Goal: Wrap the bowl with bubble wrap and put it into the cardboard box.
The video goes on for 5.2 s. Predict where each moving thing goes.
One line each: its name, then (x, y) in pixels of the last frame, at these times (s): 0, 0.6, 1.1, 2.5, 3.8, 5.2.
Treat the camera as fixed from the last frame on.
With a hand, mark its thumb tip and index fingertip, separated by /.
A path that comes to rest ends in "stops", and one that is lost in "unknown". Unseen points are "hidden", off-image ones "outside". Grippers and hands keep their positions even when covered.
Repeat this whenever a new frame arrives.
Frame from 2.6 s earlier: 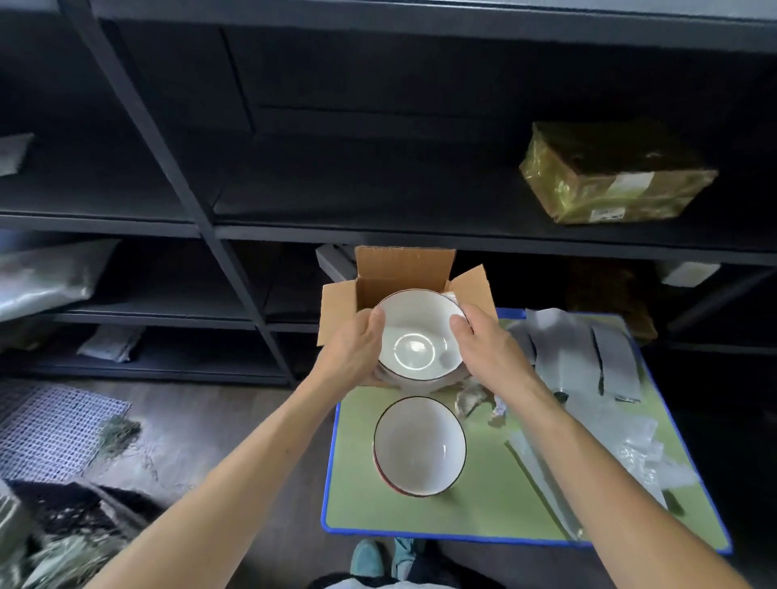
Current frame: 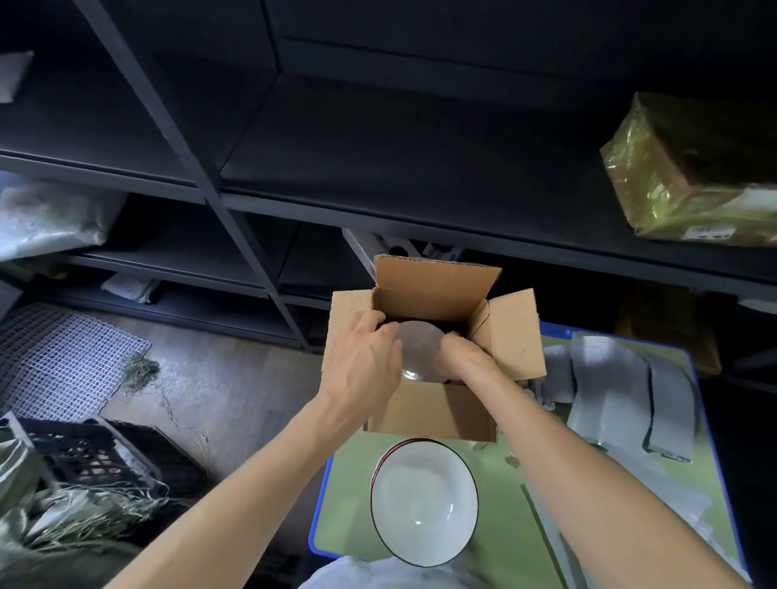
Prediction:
bubble wrap sheet: (656, 492) (656, 492) (656, 492) (656, 492) (653, 517) (503, 477)
left hand: (393, 337)/(394, 330) (382, 374)/(372, 335) (409, 409)/(406, 372) (614, 533)/(605, 488) (610, 514)/(598, 481) (382, 480)/(378, 449)
right hand: (444, 355)/(449, 351) (448, 365)/(447, 365) (467, 402)/(466, 370) outside/(690, 570) (705, 563)/(696, 538) (553, 511)/(534, 497)

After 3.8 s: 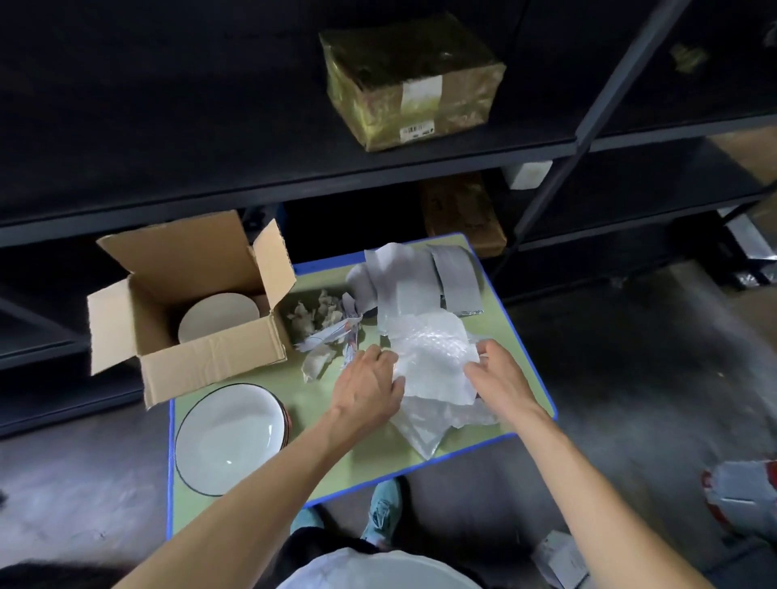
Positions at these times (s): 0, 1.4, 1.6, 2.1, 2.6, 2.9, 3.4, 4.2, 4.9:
white bowl with dark rim: (231, 438) (231, 438) (231, 438) (189, 422) (225, 388) (222, 391) (198, 399) (176, 383) (188, 279)
bubble wrap sheet: (432, 357) (286, 381) (294, 378) (315, 363) (274, 436) (273, 438) (234, 450) (184, 446) (196, 325)
left hand: (401, 371)/(393, 353) (183, 442)/(171, 418) (162, 449)/(186, 408) (106, 420)/(133, 393) (130, 397)/(149, 366) (126, 399)/(147, 367) (115, 408)/(138, 422) (105, 389)/(123, 385) (126, 268)/(139, 267)
right hand: (467, 368)/(463, 356) (326, 384)/(312, 383) (335, 387)/(324, 388) (356, 376)/(335, 374) (254, 411)/(227, 382) (267, 405)/(238, 389) (229, 366)/(213, 375) (199, 361)/(188, 378) (223, 271)/(216, 267)

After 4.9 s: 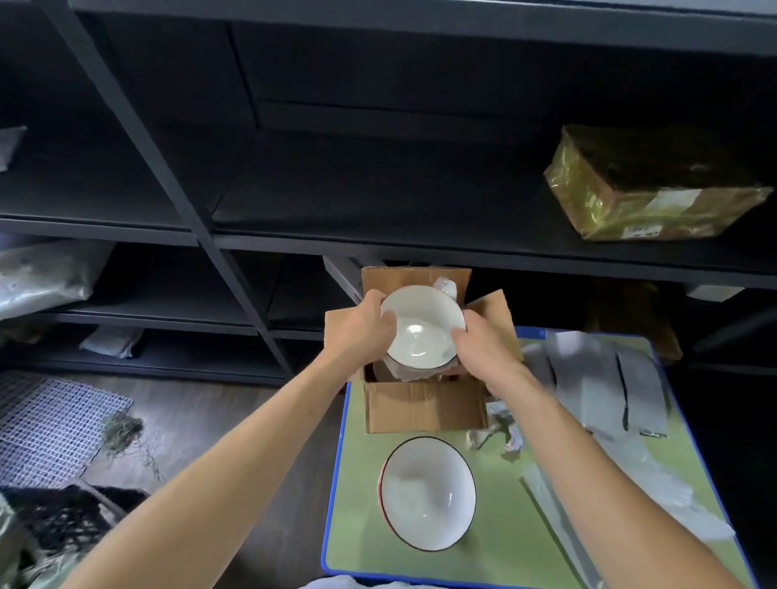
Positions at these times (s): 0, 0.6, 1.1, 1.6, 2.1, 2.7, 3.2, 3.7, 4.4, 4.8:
white bowl with dark rim: (421, 327) (414, 350) (411, 347) (411, 350) (396, 353) (394, 354) (394, 351) (395, 353) (408, 355) (408, 355)
left hand: (387, 307)/(387, 305) (410, 341)/(380, 327) (411, 345)/(379, 329) (404, 353)/(386, 333) (359, 350)/(358, 332) (363, 348)/(355, 308) (361, 350)/(352, 305) (361, 350)/(354, 305) (375, 365)/(365, 332) (424, 415)/(427, 398)
right hand: (458, 330)/(446, 322) (434, 355)/(448, 343) (432, 361)/(448, 338) (438, 367)/(444, 344) (370, 380)/(430, 333) (377, 375)/(424, 332) (368, 376)/(426, 331) (376, 377)/(425, 328) (418, 371)/(435, 356) (468, 426)/(466, 398)

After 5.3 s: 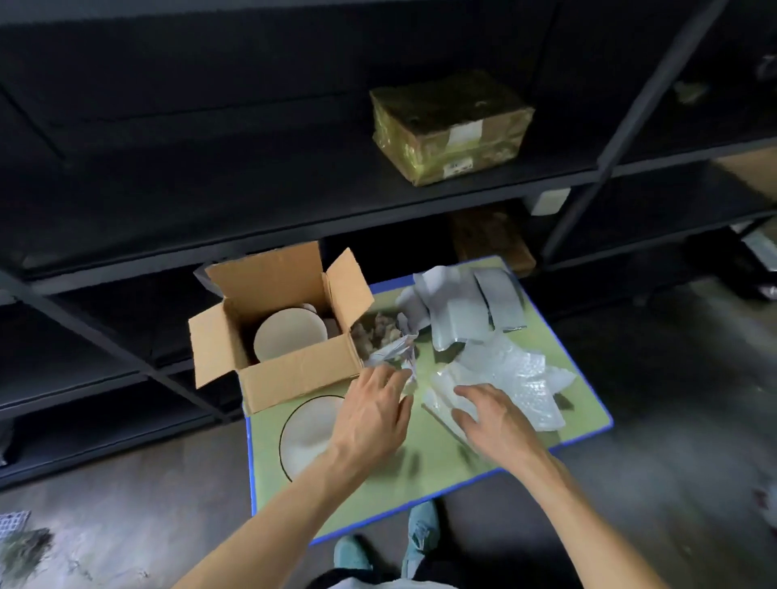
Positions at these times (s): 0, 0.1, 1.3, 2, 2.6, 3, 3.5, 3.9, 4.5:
bubble wrap sheet: (507, 376) (507, 376) (496, 387) (493, 384) (503, 366) (475, 357) (420, 392) (409, 409) (420, 408)
left hand: (409, 395)/(407, 377) (428, 392)/(423, 374) (456, 381)/(457, 369) (456, 382)/(451, 365) (480, 374)/(469, 379) (447, 370)/(440, 390) (333, 410)/(336, 403) (293, 442)/(288, 417) (271, 443)/(274, 443)
right hand: (455, 407)/(457, 384) (475, 405)/(475, 383) (536, 388)/(532, 373) (532, 374)/(528, 380) (536, 354)/(545, 368) (501, 360)/(495, 354) (439, 376)/(437, 369) (425, 392)/(426, 381) (439, 412)/(452, 395)

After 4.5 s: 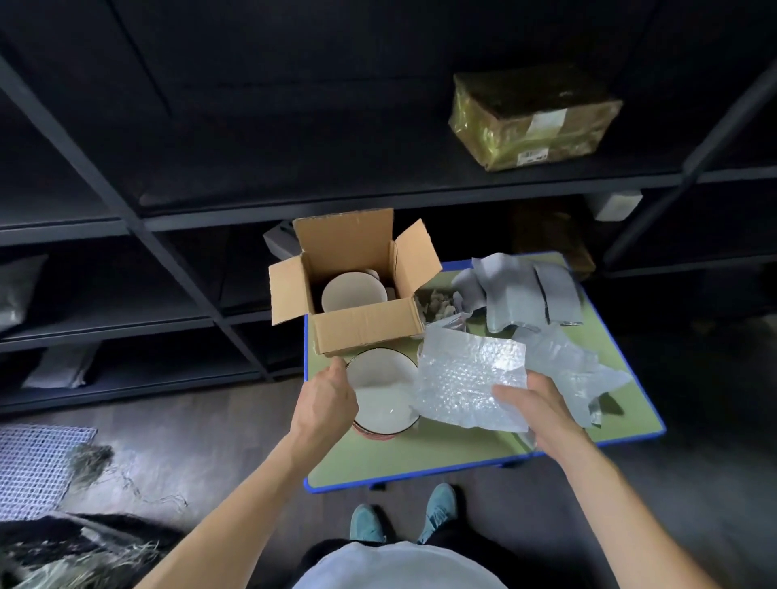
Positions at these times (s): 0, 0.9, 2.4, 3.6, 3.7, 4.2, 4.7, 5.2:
white bowl with dark rim: (382, 391) (464, 374) (391, 337) (355, 279) stops
bubble wrap sheet: (471, 379) (467, 428) (392, 392) hidden hidden hidden hidden hidden
left hand: (335, 382)/(339, 382) (416, 358)/(425, 350) (356, 321)/(366, 312) (335, 278)/(314, 269) (337, 282)/(315, 273) (340, 292)/(317, 277) (340, 288)/(315, 270) (328, 278)/(327, 280)
right hand: (494, 381)/(506, 370) (493, 386)/(474, 381) (425, 333)/(414, 337) (386, 285)/(395, 263) (385, 289)/(395, 266) (375, 302)/(391, 282) (376, 294)/(384, 277) (379, 289)/(389, 270)

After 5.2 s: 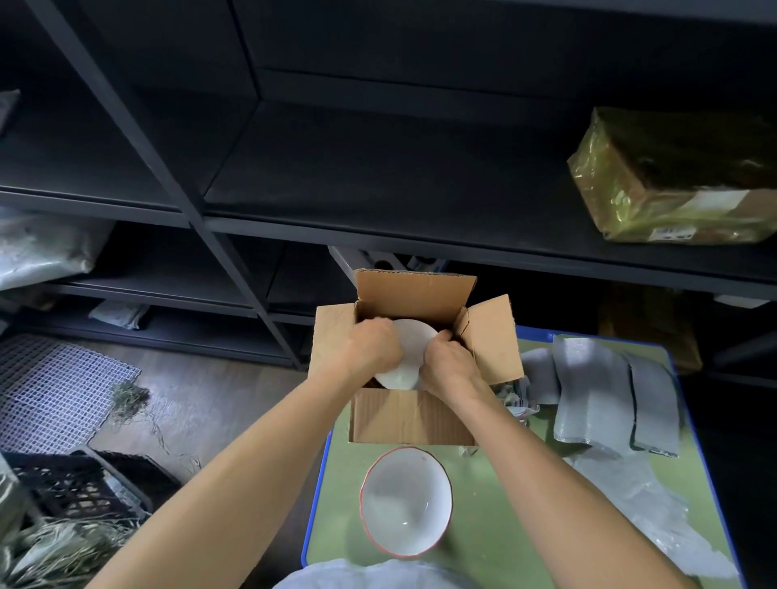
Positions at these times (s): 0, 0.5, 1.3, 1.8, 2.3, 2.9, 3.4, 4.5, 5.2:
left hand: (381, 341)/(379, 336) (349, 340)/(358, 318) (359, 360)/(360, 318) (362, 351)/(365, 354) (363, 356)/(372, 360) (359, 344)/(371, 347) (362, 352)/(366, 363) (549, 515)/(539, 497) (574, 522)/(582, 494)
right hand: (436, 360)/(453, 336) (388, 367)/(426, 341) (367, 373)/(417, 329) (438, 372)/(445, 343) (444, 370)/(452, 347) (446, 367)/(451, 350) (446, 372)/(446, 361) (602, 548)/(604, 518) (665, 582)/(683, 537)

